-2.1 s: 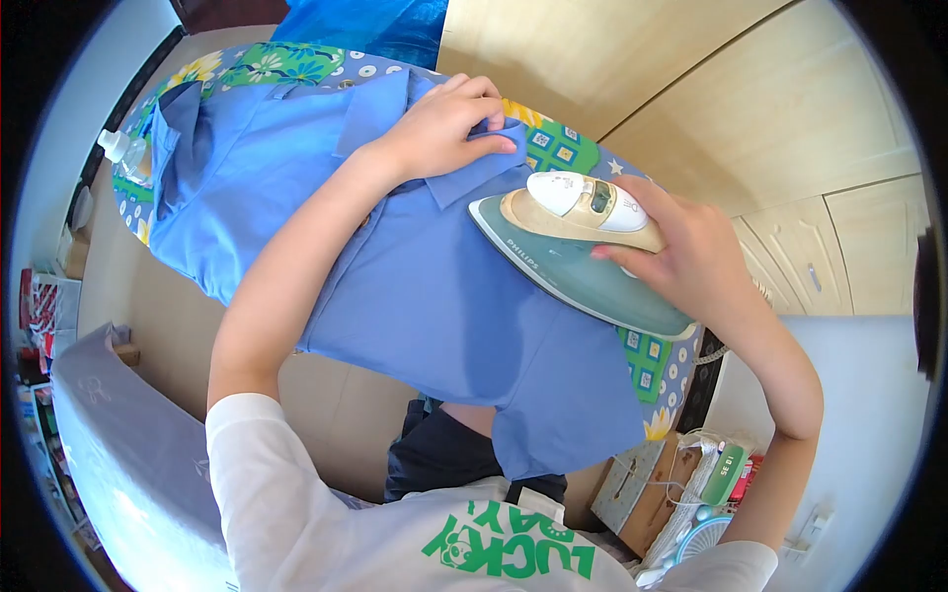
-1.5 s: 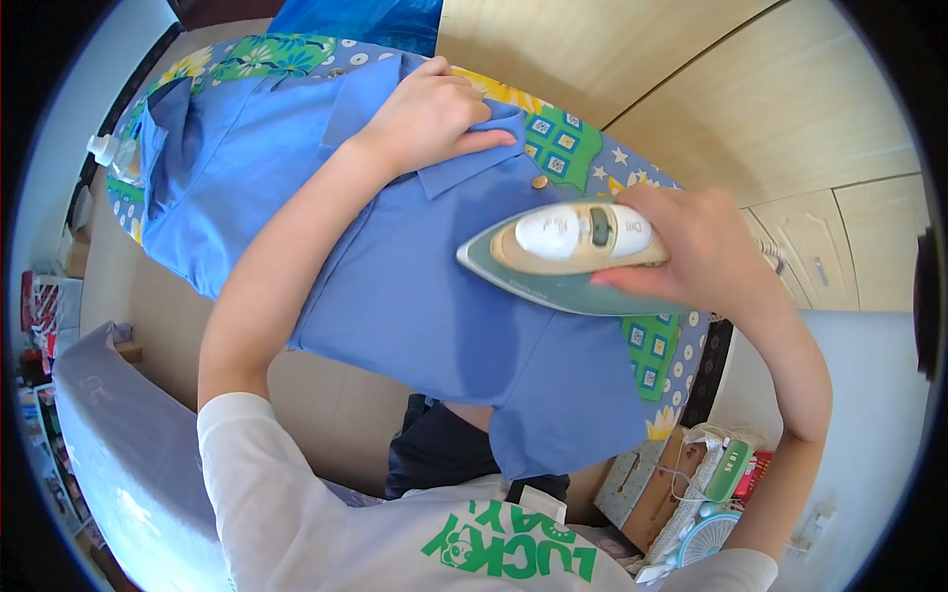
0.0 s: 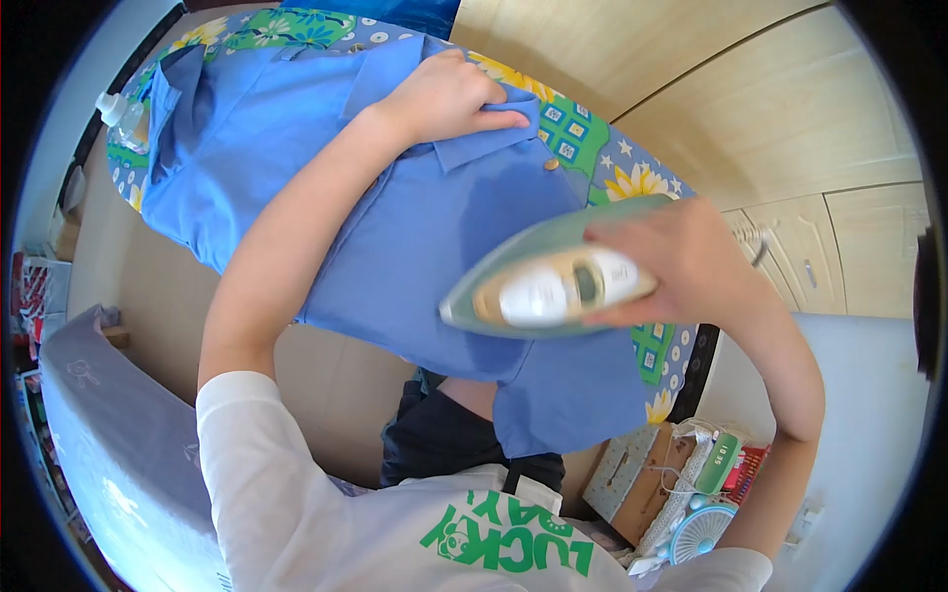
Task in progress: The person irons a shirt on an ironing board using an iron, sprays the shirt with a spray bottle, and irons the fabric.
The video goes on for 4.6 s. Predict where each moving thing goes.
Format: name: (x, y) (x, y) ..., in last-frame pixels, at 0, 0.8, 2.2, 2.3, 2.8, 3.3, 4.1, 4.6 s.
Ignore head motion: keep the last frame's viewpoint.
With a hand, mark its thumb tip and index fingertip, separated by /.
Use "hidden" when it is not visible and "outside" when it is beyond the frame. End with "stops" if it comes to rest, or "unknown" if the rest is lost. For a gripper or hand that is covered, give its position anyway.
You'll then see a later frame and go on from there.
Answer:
green and cream steam iron: (560, 281) (601, 341) (615, 243) (616, 243) (615, 239) (648, 252) (501, 296) (501, 279)
blue button-up shirt: (385, 229) (379, 226) (430, 259) (430, 259) (430, 259) (412, 263) (524, 307) (524, 307)
left hand: (520, 130)/(474, 114) (511, 121)/(473, 106) (476, 388)/(492, 395) (473, 406)/(482, 417) (476, 422)/(465, 427) (490, 391)/(490, 377) (444, 476)/(507, 356) (412, 407)/(504, 208)
right hand: (597, 305)/(601, 243) (652, 378)/(651, 314) (632, 261)/(638, 207) (633, 262)/(639, 207) (631, 261)/(642, 204) (677, 276)/(693, 207) (515, 315)/(510, 226) (523, 293)/(506, 229)

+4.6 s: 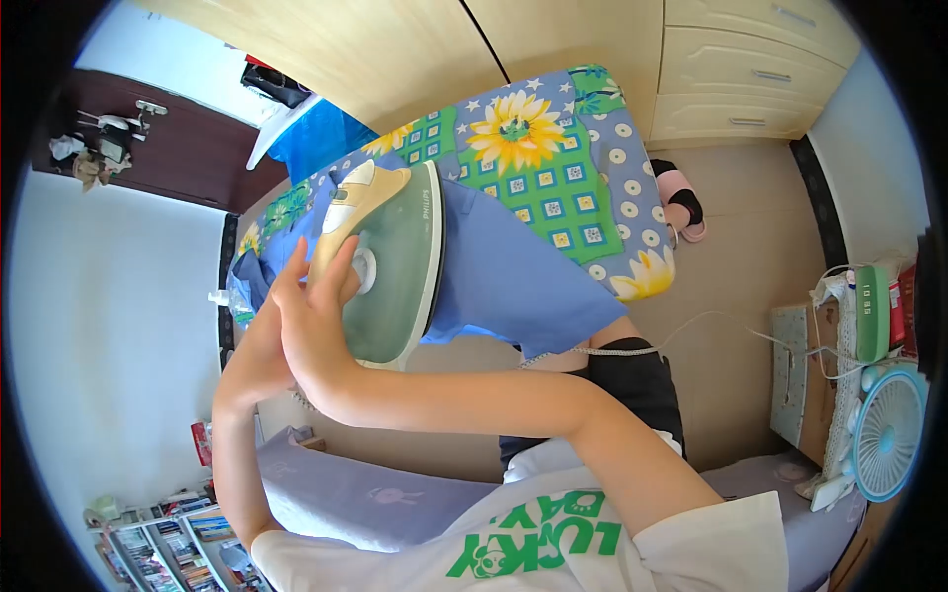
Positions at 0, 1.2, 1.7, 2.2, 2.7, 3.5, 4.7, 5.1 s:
green and cream steam iron: (378, 263) (390, 247) (418, 187) stops
blue button-up shirt: (459, 269) (463, 279) (441, 264) (449, 272) (455, 264) (462, 250) (433, 273) (484, 250)
left hand: (335, 343)/(313, 245) (358, 246)/(349, 222) (373, 176)/(371, 169) (393, 169)/(386, 167) (406, 142)/(402, 141) (391, 81)/(397, 69) (365, 338)/(360, 338) (548, 354)/(527, 343)
right hand: (289, 274)/(351, 243) (617, 331)/(623, 330) (541, 269)/(559, 244) (549, 252)/(558, 243) (566, 221)/(576, 216) (621, 203)/(621, 167) (613, 310)/(589, 299) (662, 239)/(650, 203)

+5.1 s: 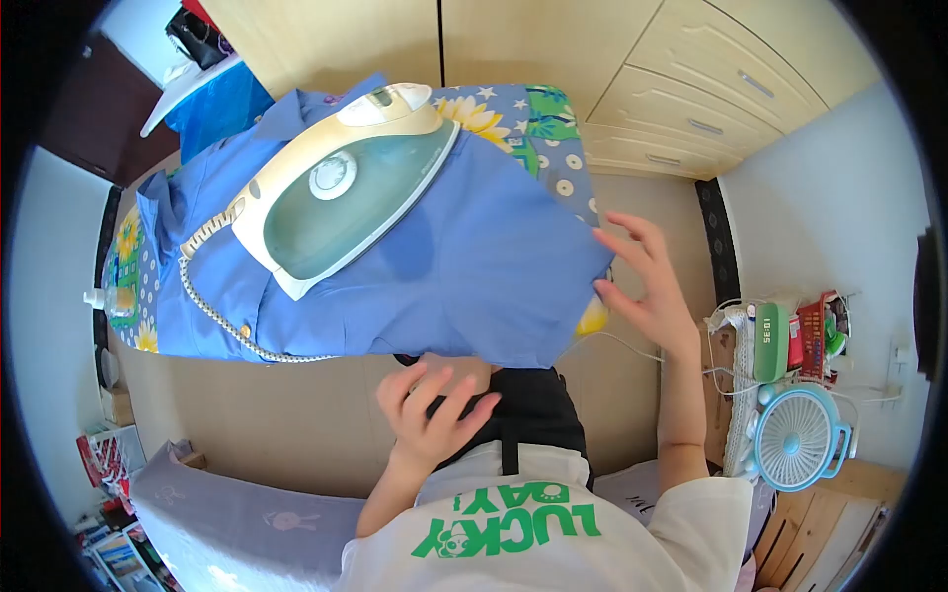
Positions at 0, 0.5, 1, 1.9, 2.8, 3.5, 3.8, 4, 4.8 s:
green and cream steam iron: (338, 189) (338, 189) (338, 189) (338, 189) (338, 189) (349, 185) (295, 163) (292, 158) (380, 199)
blue button-up shirt: (400, 266) (413, 260) (424, 255) (407, 259) (371, 272) (440, 284) stops
left hand: (478, 388)/(465, 381) (490, 380)/(504, 365) (510, 378)/(509, 361) (531, 397)/(545, 365) (509, 399)/(526, 383) (346, 169)/(323, 132) (273, 142)/(265, 128) (264, 132)/(266, 108) (421, 169)/(386, 166)
right hand: (605, 279)/(602, 244) (588, 257)/(589, 219) (597, 260)/(596, 225) (535, 310)/(526, 258) (573, 311)/(552, 252) (539, 257)/(541, 238) (563, 253)/(557, 246) (581, 260)/(572, 261) (591, 264)/(575, 267)

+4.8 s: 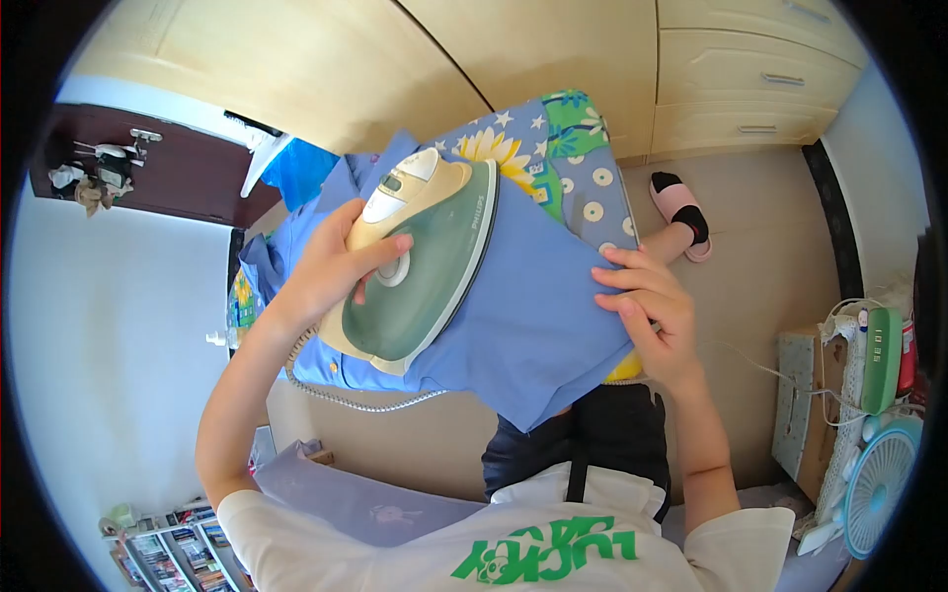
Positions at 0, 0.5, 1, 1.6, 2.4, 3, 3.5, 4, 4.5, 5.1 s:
green and cream steam iron: (407, 259) (423, 273) (430, 289) (430, 290) (415, 264) (427, 277) (427, 282) (427, 285) (428, 284) (417, 294)
left hand: (412, 239)/(396, 235) (407, 274)/(391, 252) (406, 302)/(394, 265) (406, 297)/(390, 266) (399, 247)/(379, 240) (417, 274)/(400, 265) (413, 281)/(397, 260) (408, 284)/(399, 257) (400, 280)/(397, 258) (411, 261)/(420, 201)

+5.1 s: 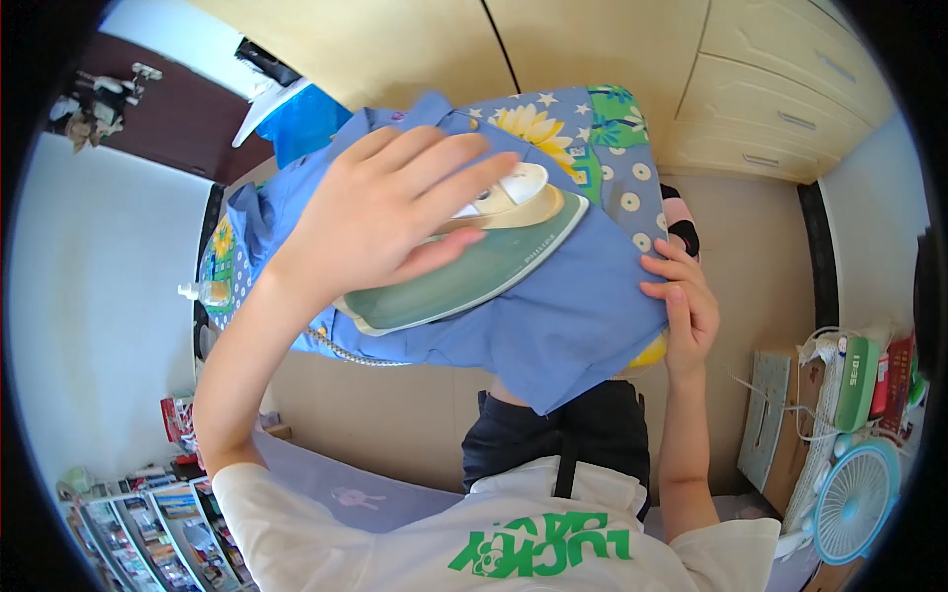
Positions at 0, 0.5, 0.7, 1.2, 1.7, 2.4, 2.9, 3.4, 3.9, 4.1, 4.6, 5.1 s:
green and cream steam iron: (452, 249) (452, 249) (452, 249) (452, 249) (452, 249) (459, 250) (472, 249) (460, 234) (477, 222) (496, 231) (504, 217) (502, 216)
blue button-up shirt: (459, 323) (459, 323) (459, 323) (459, 323) (459, 323) (459, 323) (459, 323) (490, 283) (481, 291) stops
left hand: (466, 211)/(499, 146) (416, 144)/(440, 121) (436, 164)/(477, 135) (461, 182)/(519, 167) (519, 212)/(535, 184) (506, 221)/(542, 155) (507, 240)/(545, 174) (507, 201)/(529, 134) (525, 188)/(546, 124) (530, 218)/(570, 161) (552, 210)/(590, 151) (540, 205)/(578, 147)

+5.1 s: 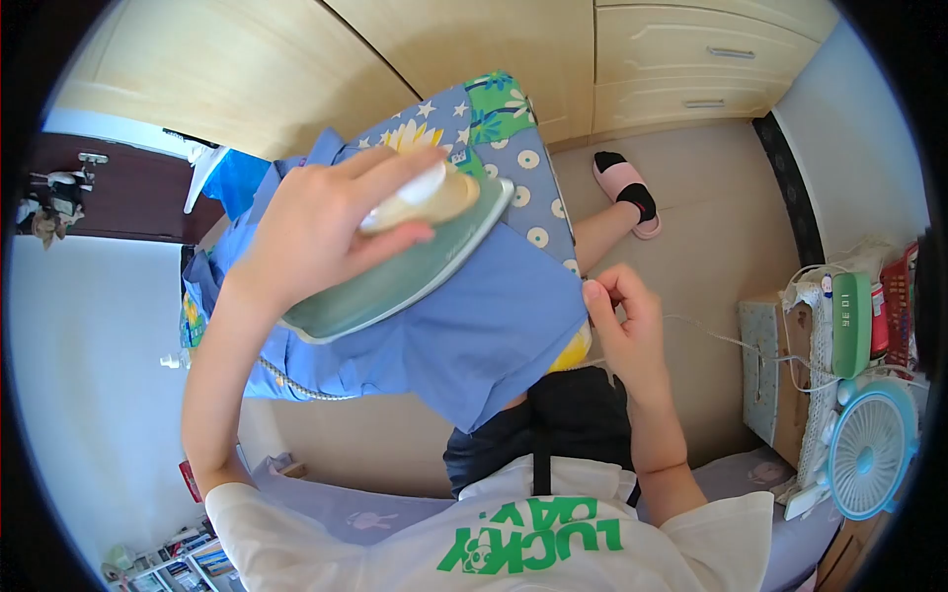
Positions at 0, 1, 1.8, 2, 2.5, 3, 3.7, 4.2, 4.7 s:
green and cream steam iron: (394, 246) (365, 237) (261, 321) (282, 323) (355, 255) (388, 262) (318, 257) (339, 297) (332, 284)
blue button-up shirt: (418, 311) (407, 302) (376, 272) stops
left hand: (406, 234)/(426, 165) (341, 246)/(335, 193) (136, 293)/(191, 272) (145, 285)/(210, 252) (210, 408)/(253, 360) (470, 413)/(455, 391) (437, 400)/(420, 373) (441, 390)/(437, 370) (445, 382)/(448, 367)
right hand: (584, 285)/(589, 297) (587, 279)/(591, 296) (405, 302)/(422, 280) (235, 341)/(253, 265) (373, 262)/(344, 198) (404, 249)/(389, 191) (316, 233)/(321, 185) (334, 296)/(353, 237) (332, 291)/(342, 229)

